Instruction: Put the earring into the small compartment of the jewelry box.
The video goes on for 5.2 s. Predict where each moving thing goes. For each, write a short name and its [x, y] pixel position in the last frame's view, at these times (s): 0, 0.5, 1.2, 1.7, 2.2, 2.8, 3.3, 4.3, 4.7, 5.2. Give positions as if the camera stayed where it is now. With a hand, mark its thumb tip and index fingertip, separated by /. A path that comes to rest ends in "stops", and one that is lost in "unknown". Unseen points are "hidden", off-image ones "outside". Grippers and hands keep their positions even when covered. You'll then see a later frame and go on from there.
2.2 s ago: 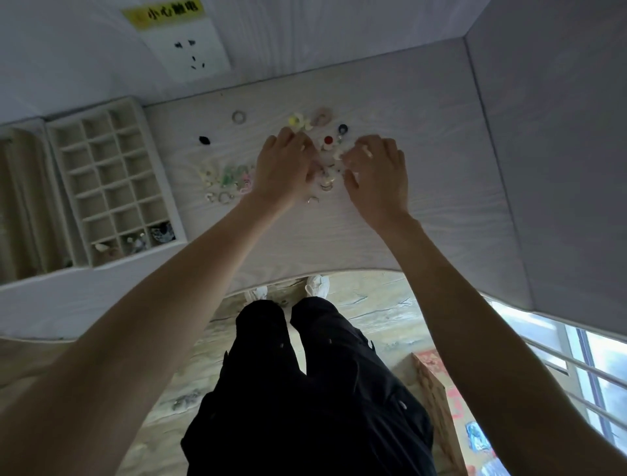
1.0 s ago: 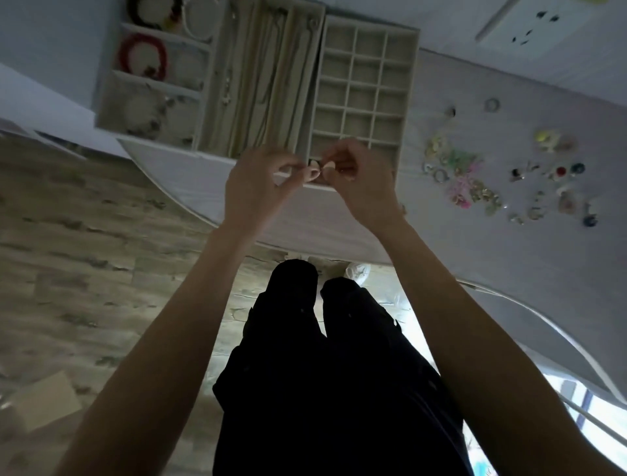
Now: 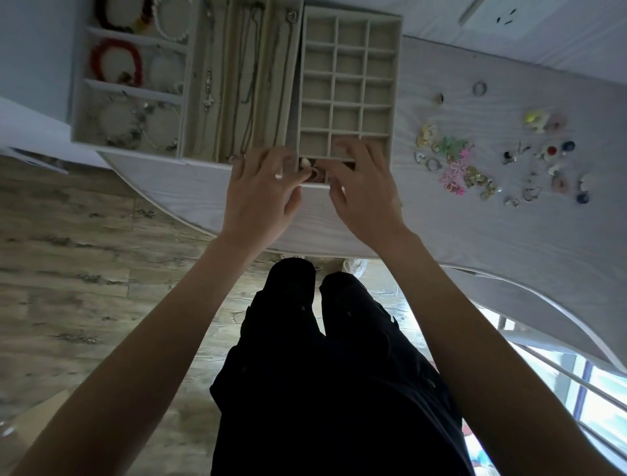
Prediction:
pink ring earring with cream stud: [558, 181] [558, 181] [558, 181] [558, 181] [558, 181] [558, 181] [558, 181] [553, 183] [564, 192] [342, 151]
left hand: [292, 184]/[303, 171] [295, 187]/[306, 172] [298, 187]/[309, 179] [307, 174]/[315, 171] [292, 185]/[310, 184] [286, 183]/[303, 178] [298, 165]/[304, 162] [556, 170]/[563, 158] [566, 190]/[577, 187] [333, 151]/[331, 141]
right hand: [339, 176]/[326, 164] [338, 173]/[332, 166] [332, 173]/[325, 171] [340, 188]/[327, 180] [334, 189]/[330, 182] [338, 189]/[324, 171] [368, 173]/[354, 155] [562, 185]/[557, 182] [579, 187]/[585, 187] [351, 149]/[359, 150]

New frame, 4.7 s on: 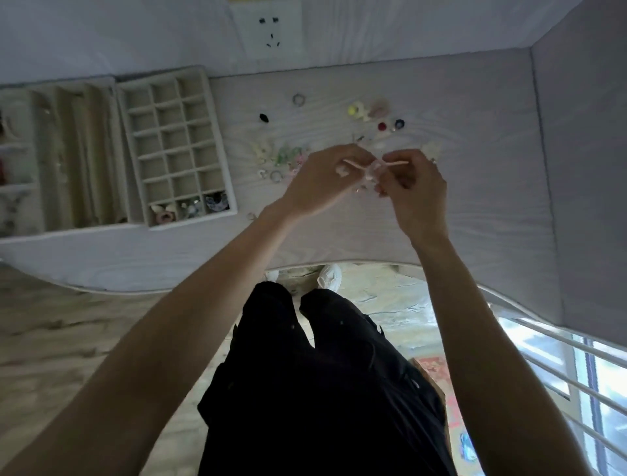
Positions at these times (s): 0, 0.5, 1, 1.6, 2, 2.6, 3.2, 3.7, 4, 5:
pink ring earring with cream stud: [371, 171] [152, 193] [146, 193] [148, 194] [150, 193] [150, 195] [160, 195] stops
left hand: [368, 169]/[376, 164] [153, 195]/[148, 187] [139, 188]/[146, 175] [131, 195]/[154, 190] [132, 193]/[145, 188] [125, 197]/[141, 191] [135, 200]/[147, 185] [130, 194]/[139, 189] [128, 196]/[136, 190] [354, 122]/[358, 109]
right hand: [377, 164]/[384, 161] [167, 189]/[170, 188] [161, 187]/[159, 181] [173, 201]/[169, 197] [163, 197]/[170, 197] [166, 195]/[164, 193] [173, 202]/[178, 194] [168, 210]/[176, 194] [171, 206]/[166, 192] [383, 105]/[376, 95]

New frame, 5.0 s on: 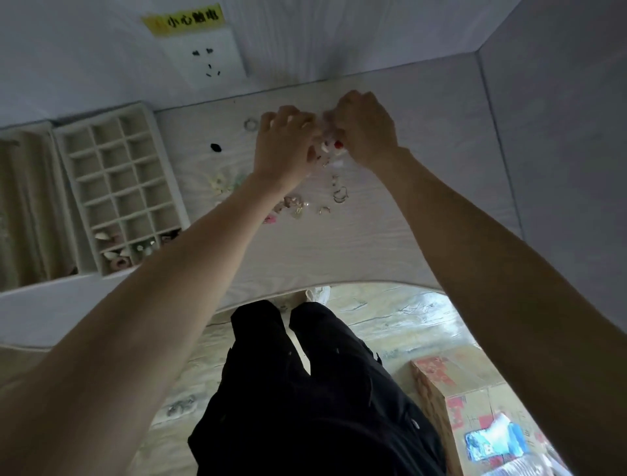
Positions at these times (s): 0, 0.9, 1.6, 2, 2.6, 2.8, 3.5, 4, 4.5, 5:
pink ring earring with cream stud: [329, 122] [159, 232] [115, 231] [109, 233] [119, 233] [123, 232] [114, 235] stops
left hand: [310, 142]/[313, 129] [154, 241]/[145, 229] [89, 240]/[92, 236] [82, 248]/[75, 225] [103, 234]/[97, 238] [105, 233]/[104, 232] [87, 248]/[97, 247] [92, 252]/[103, 245] stops
right hand: [338, 123]/[330, 112] [154, 230]/[162, 231] [115, 234]/[106, 227] [110, 240]/[97, 230] [123, 232]/[125, 234] [123, 235]/[129, 237] [120, 230]/[119, 226] [116, 230]/[119, 226] [114, 222]/[113, 220] [112, 241]/[117, 241]

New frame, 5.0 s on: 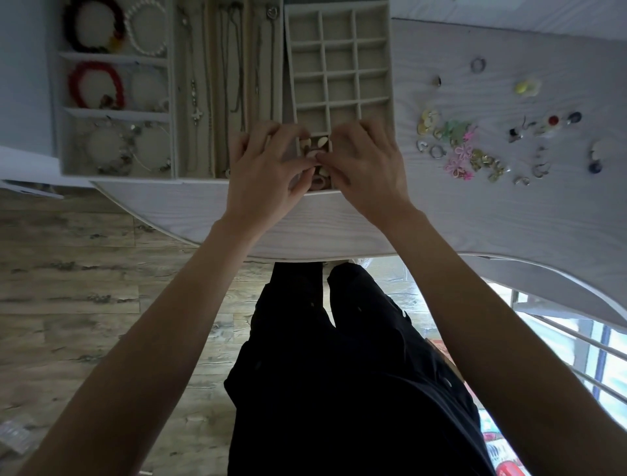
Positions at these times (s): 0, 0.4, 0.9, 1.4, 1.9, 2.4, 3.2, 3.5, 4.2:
left hand: [310, 159]/[311, 161] [305, 157]/[308, 156] [301, 148]/[304, 150] [296, 150]/[301, 150] [293, 155]/[304, 150] [284, 149]/[295, 138] [294, 138]/[298, 128] [291, 141]/[297, 125] [294, 161]/[307, 153]
right hand: [323, 154]/[322, 155] [325, 151]/[327, 152] [324, 140]/[329, 134] [322, 148]/[328, 148] [342, 122]/[335, 124] [314, 152]/[323, 143] [321, 145]/[322, 145] [317, 144]/[316, 137] [340, 143]/[322, 143]

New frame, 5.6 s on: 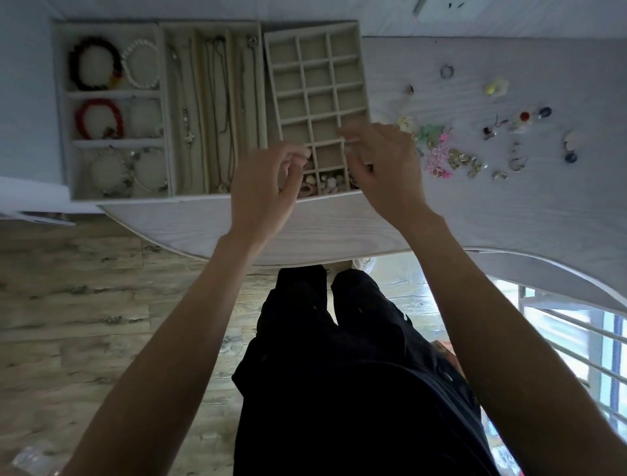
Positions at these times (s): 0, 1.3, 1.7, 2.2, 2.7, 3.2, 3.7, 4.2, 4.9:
yellow flower earring: [495, 88] [515, 101] [450, 136] [292, 130] stops
left hand: [297, 154]/[304, 150] [485, 105]/[483, 101] [426, 144]/[437, 130] [275, 135]/[267, 116] [277, 138]/[273, 121] [281, 135]/[276, 122] [282, 132]/[277, 119] [281, 129]/[277, 121] [412, 111]/[409, 97]
right hand: [353, 144]/[343, 131] [507, 109]/[504, 92] [436, 130]/[436, 122] [297, 126]/[296, 121] [297, 125]/[307, 125] [306, 133]/[311, 134] [297, 127]/[300, 126] [297, 127]/[310, 119] [430, 123]/[430, 106]

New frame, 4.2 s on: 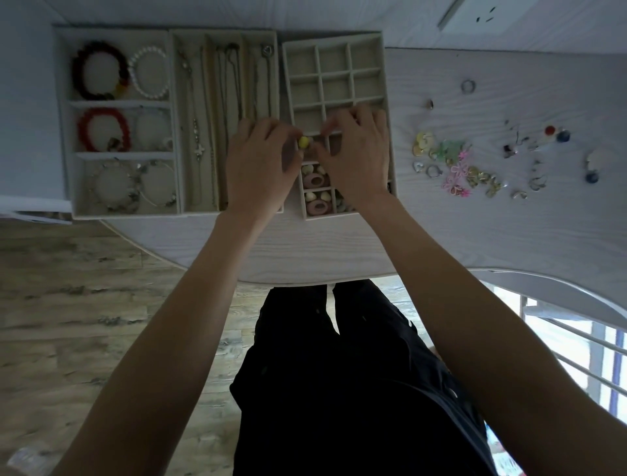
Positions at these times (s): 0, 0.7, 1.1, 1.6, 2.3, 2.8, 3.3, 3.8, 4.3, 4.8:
yellow flower earring: [423, 140] [423, 140] [427, 141] [420, 128] [315, 148] [316, 144] [315, 145] [319, 142] stops
left hand: [296, 145]/[292, 136] [431, 128]/[428, 112] [431, 120]/[423, 121] [416, 129]/[420, 119] [291, 148]/[291, 135] [292, 149]/[295, 137] [291, 150]/[296, 137] [291, 150]/[297, 134] [307, 140]/[297, 136] [302, 142]/[296, 137]
right hand: [312, 143]/[326, 135] [450, 141]/[450, 123] [432, 148]/[432, 133] [431, 129]/[435, 125] [329, 149]/[332, 150] [299, 136]/[313, 129] [311, 137]/[304, 134] [319, 144]/[324, 138] [314, 141]/[329, 123] [322, 140]/[331, 125]

